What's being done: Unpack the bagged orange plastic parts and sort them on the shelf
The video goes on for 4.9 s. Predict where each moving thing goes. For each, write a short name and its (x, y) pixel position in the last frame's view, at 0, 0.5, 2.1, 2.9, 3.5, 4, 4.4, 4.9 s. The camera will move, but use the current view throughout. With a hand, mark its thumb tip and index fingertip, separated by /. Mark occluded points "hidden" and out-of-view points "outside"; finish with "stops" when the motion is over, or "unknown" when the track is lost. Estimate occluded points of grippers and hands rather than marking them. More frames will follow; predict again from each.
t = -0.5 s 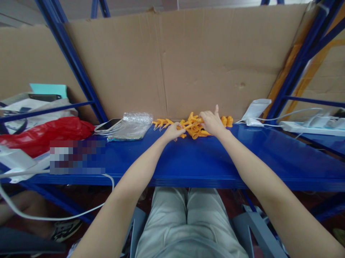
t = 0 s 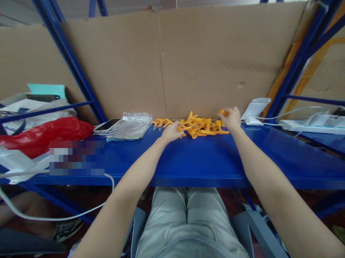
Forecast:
orange T-handle corkscrew: (180, 128) (180, 128) (181, 128) (183, 125) (189, 115) (197, 112) (196, 113) (190, 111)
orange corkscrew cap: (224, 113) (235, 128) (228, 125) stops
left hand: (181, 133)/(181, 128) (182, 133)/(181, 128) (182, 132)/(182, 127) (180, 128)/(186, 123) (182, 122)/(186, 116) (191, 129)/(190, 131) (194, 133)/(193, 133) (194, 127)/(190, 127)
right hand: (219, 114)/(221, 111) (233, 125)/(235, 124) (231, 124)/(228, 123) (186, 129)/(184, 129) (186, 122)/(184, 120) (191, 118)/(191, 116) (191, 118)/(190, 117) (190, 121)/(185, 114)

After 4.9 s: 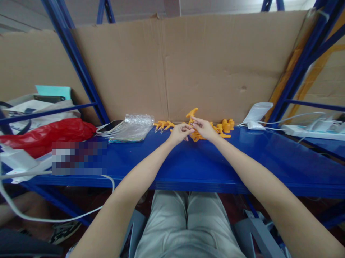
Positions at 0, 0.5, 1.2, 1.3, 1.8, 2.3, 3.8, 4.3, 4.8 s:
orange T-handle corkscrew: (192, 114) (165, 115) (167, 125) (168, 125) (172, 125) stops
left hand: (195, 130)/(191, 130) (174, 126)/(170, 126) (165, 130)/(164, 131) (164, 130)/(165, 131) (166, 128)/(167, 128) (169, 126)/(168, 125) (177, 133)/(180, 132) (177, 134)/(178, 132) (177, 137)/(178, 136)
right hand: (192, 124)/(187, 117) (191, 139)/(187, 136) stops

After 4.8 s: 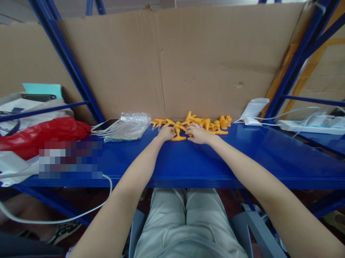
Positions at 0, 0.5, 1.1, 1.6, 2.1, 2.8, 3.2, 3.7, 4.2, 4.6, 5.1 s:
orange T-handle corkscrew: (175, 128) (174, 124) (181, 121) (182, 119) (181, 123) (181, 123) (181, 123) (181, 123) (181, 124) (180, 127) (181, 127)
orange corkscrew cap: (178, 124) (179, 119) (190, 114) (199, 115) (192, 122) (192, 121) (193, 121) (193, 124) (191, 122) (188, 124) (189, 127)
left hand: (174, 134)/(175, 134) (175, 132)/(175, 130) (181, 129)/(182, 128) (185, 129)/(188, 126) (179, 127)/(185, 121) (177, 125)/(183, 122) (178, 126)/(185, 123) (178, 125)/(184, 125) (179, 126)/(183, 126) (182, 130)/(182, 131) (180, 130)/(180, 130)
right hand: (188, 138)/(184, 136) (188, 138)/(184, 136) (191, 124)/(189, 115) (199, 108)/(200, 112) (189, 120)/(191, 123) (190, 123)/(190, 121) (192, 122)/(190, 120) (187, 126)/(187, 124) (188, 124)/(188, 122) (189, 124)/(187, 123) (188, 129)/(187, 125)

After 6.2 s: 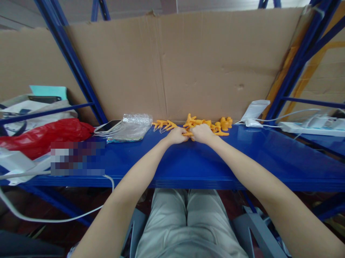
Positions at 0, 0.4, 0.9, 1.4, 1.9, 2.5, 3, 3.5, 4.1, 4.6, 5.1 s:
orange T-handle corkscrew: (185, 133) (185, 134) (185, 132) (186, 130) (185, 134) (183, 139) (182, 132) (182, 130) (182, 129) (181, 131) (178, 129)
orange corkscrew cap: (192, 134) (192, 134) (192, 133) (192, 131) (192, 134) (190, 137) (189, 131) (189, 127) (191, 125) (203, 118) (231, 124)
left hand: (187, 138)/(185, 141) (186, 138)/(185, 141) (184, 133)/(185, 133) (185, 131)/(186, 131) (187, 137)/(185, 139) (190, 145)/(182, 142) (182, 134)/(182, 135) (183, 131)/(182, 133) (187, 131)/(185, 134) (187, 131)/(183, 134) (182, 131)/(179, 134)
right hand: (192, 133)/(192, 133) (192, 134)/(192, 133) (190, 133)/(191, 132) (191, 132)/(192, 131) (193, 133)/(193, 133) (189, 136)/(189, 136) (187, 133)/(188, 130) (189, 127)/(188, 127) (193, 124)/(190, 124) (203, 118)/(197, 118) (227, 125)/(230, 123)

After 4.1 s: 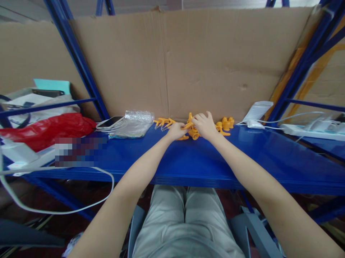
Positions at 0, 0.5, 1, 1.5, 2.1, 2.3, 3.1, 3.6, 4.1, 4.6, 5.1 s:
orange T-handle corkscrew: (183, 128) (182, 130) (179, 127) (179, 128) (179, 128) (179, 128) (182, 119) (183, 119) (191, 115) (196, 114) (195, 113)
orange corkscrew cap: (192, 123) (205, 117) (233, 125) stops
left hand: (188, 130)/(186, 132) (188, 130)/(185, 132) (183, 129)/(180, 132) (183, 130)/(180, 132) (184, 130)/(181, 133) (183, 131)/(181, 133) (184, 122)/(189, 119) (183, 121)/(186, 107) (190, 122)/(188, 126) (194, 123)/(192, 128) (190, 122)/(193, 125)
right hand: (194, 123)/(191, 123) (205, 117)/(199, 117) (229, 125)/(231, 123) (233, 129)/(234, 127) (233, 130)/(231, 128) (235, 127)/(232, 125) (187, 126)/(184, 122) (186, 127)/(181, 124) (192, 125)/(186, 115) (193, 126)/(186, 113) (195, 126)/(187, 116)

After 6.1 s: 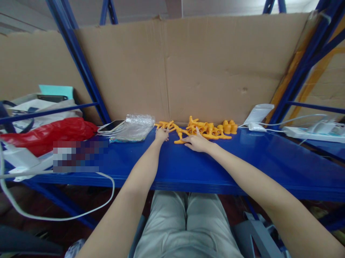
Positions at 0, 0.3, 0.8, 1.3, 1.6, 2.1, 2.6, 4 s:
orange T-handle corkscrew with cap: (181, 140) (180, 140) (178, 137) (188, 125) (191, 124) (192, 125) (188, 121) (188, 129)
left hand: (168, 130)/(170, 133) (167, 129)/(168, 132) (167, 129)/(168, 127) (171, 127)/(170, 124) (188, 123)/(189, 121) (191, 132)/(196, 124) (184, 124)/(185, 116) (185, 133)/(185, 130)
right hand: (185, 144)/(177, 142) (186, 142)/(180, 142) (183, 135)/(177, 135) (190, 119)/(188, 121) (192, 118)/(191, 120) (192, 118)/(193, 121) (196, 114)/(199, 120) (193, 122)/(199, 124)

